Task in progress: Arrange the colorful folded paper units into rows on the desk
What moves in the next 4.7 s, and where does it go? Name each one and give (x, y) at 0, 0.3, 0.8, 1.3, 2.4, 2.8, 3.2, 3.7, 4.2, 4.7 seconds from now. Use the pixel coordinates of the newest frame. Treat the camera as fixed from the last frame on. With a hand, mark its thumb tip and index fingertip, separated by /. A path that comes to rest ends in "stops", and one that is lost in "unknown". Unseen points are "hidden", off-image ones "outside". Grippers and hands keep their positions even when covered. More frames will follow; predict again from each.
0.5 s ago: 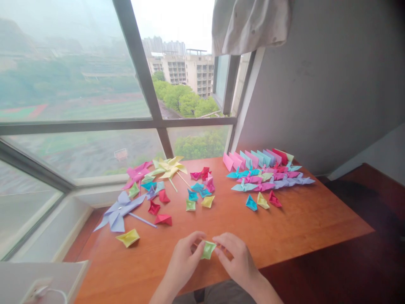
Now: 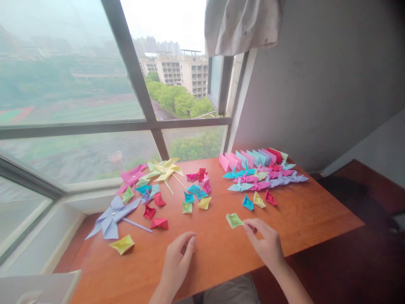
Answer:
light green paper boat: (234, 220) (283, 199) (281, 196) stops
yellow paper boat: (122, 245) (122, 245) (122, 245) (122, 245) (122, 245) (122, 245) (122, 245) (122, 245) (125, 248) (158, 243)
left hand: (195, 240)/(197, 239) (196, 242)/(199, 240) (196, 242)/(199, 240) (196, 242)/(199, 240) (195, 242)/(200, 240) (195, 243)/(199, 241) (189, 241)/(193, 240) (108, 247)/(107, 240) (116, 251)/(118, 245) (150, 246)/(151, 244)
right hand: (247, 227)/(244, 226) (293, 206)/(293, 205) (288, 202)/(287, 200) (287, 202)/(286, 199) (287, 201)/(285, 198) (287, 201)/(286, 197) (282, 208)/(281, 202) (239, 228)/(234, 224) (239, 228)/(233, 224) (234, 230)/(229, 227)

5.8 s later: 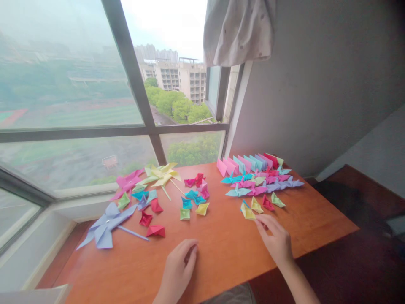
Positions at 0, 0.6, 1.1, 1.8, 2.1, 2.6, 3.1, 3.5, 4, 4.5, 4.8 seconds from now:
yellow paper boat: (248, 212) (288, 199) stops
red paper boat: (156, 231) (156, 231) (156, 231) (156, 231) (156, 231) (156, 231) (156, 231) (156, 231) (166, 233) (198, 247) (196, 248)
left hand: (195, 249)/(199, 246) (195, 249)/(199, 247) (195, 248)/(199, 247) (195, 248)/(199, 248) (196, 248)/(200, 248) (196, 248)/(199, 248) (194, 245)/(197, 245) (161, 235)/(162, 230) (160, 235)/(163, 230) (192, 240)/(195, 238) (185, 241)/(188, 238)
right hand: (259, 223)/(255, 220) (296, 206)/(294, 203) (293, 205)/(291, 202) (293, 204)/(291, 201) (292, 203)/(291, 200) (292, 203)/(291, 201) (291, 206)/(291, 202) (234, 234)/(228, 229) (229, 236)/(222, 233) (213, 250)/(206, 246) (213, 249)/(207, 243)

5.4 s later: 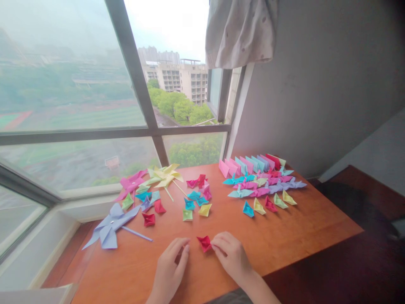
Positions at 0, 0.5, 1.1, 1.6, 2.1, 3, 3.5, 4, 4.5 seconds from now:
red paper boat: (204, 243) (299, 195) stops
light green paper boat: (187, 215) (187, 215) (187, 215) (187, 215) (187, 215) (187, 215) (186, 228) (196, 247) (206, 252)
left hand: (188, 248)/(191, 245) (189, 246)/(191, 244) (189, 245)/(191, 244) (189, 246)/(191, 244) (189, 245)/(191, 244) (181, 214)/(181, 205) (180, 219)/(182, 219) (191, 236)/(192, 240) (200, 245)/(200, 250)
right hand: (215, 245)/(211, 248) (309, 202)/(307, 200) (306, 201)/(304, 200) (305, 200)/(303, 198) (305, 200)/(305, 198) (238, 231)/(233, 228) (235, 233)/(230, 229) (214, 257)/(208, 252) (214, 255)/(210, 255)

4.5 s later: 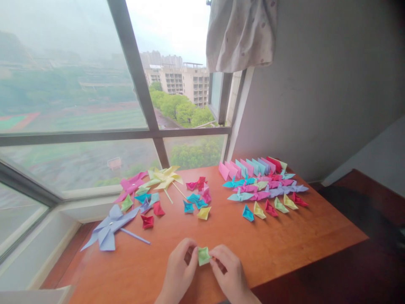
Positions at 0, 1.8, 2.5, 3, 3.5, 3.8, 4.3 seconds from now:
light green paper boat: (204, 256) (308, 197) stops
left hand: (198, 248)/(198, 254) (200, 247)/(201, 246) (200, 246)/(202, 246) (200, 247)/(202, 246) (199, 247)/(201, 246) (199, 247)/(202, 246) (190, 231)/(192, 227)
right hand: (212, 260)/(208, 259) (319, 204)/(320, 201) (311, 207)/(309, 204) (315, 207)/(315, 203) (314, 208)/(312, 204) (317, 209)/(315, 204) (278, 221)/(274, 217)

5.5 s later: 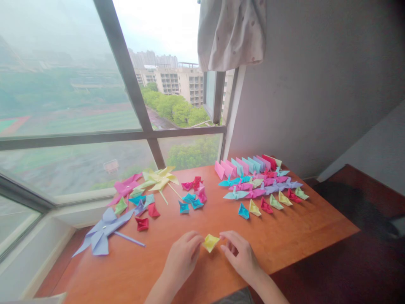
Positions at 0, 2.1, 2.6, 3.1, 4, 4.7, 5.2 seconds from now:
yellow paper boat: (210, 242) (309, 190) stops
blue paper boat: (184, 208) (184, 208) (184, 208) (184, 208) (184, 208) (185, 210) (206, 234)
left hand: (198, 244)/(206, 246) (197, 243)/(202, 242) (197, 244)/(203, 244) (196, 243)/(203, 242) (182, 218)/(184, 212) (180, 205)/(182, 205) (198, 226)/(200, 229)
right hand: (224, 246)/(219, 238) (316, 197)/(318, 194) (305, 199)/(306, 196) (226, 232)/(221, 231) (227, 228)/(223, 229) (227, 229)/(221, 230) (223, 236)/(219, 230)

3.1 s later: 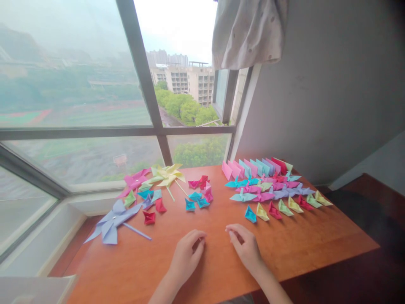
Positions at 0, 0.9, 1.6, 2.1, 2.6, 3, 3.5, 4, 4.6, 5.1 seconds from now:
blue paper boat: (190, 206) (190, 206) (191, 208) (211, 233) (214, 236) (254, 226) (262, 225) stops
left hand: (201, 241)/(208, 241) (188, 215)/(189, 210) (186, 202)/(187, 202) (204, 224)/(205, 227) (207, 228)/(208, 231) (206, 226)/(206, 233) (205, 225)/(205, 233) (206, 225)/(205, 233) (195, 207)/(197, 199) (198, 206)/(203, 200)
right hand: (231, 233)/(226, 232) (233, 229)/(228, 230) (232, 230)/(226, 231) (228, 237)/(224, 231) (224, 243)/(220, 247) (263, 241)/(261, 239) (271, 236)/(267, 233) (269, 235)/(267, 230) (233, 242)/(227, 240) (237, 239)/(230, 238)

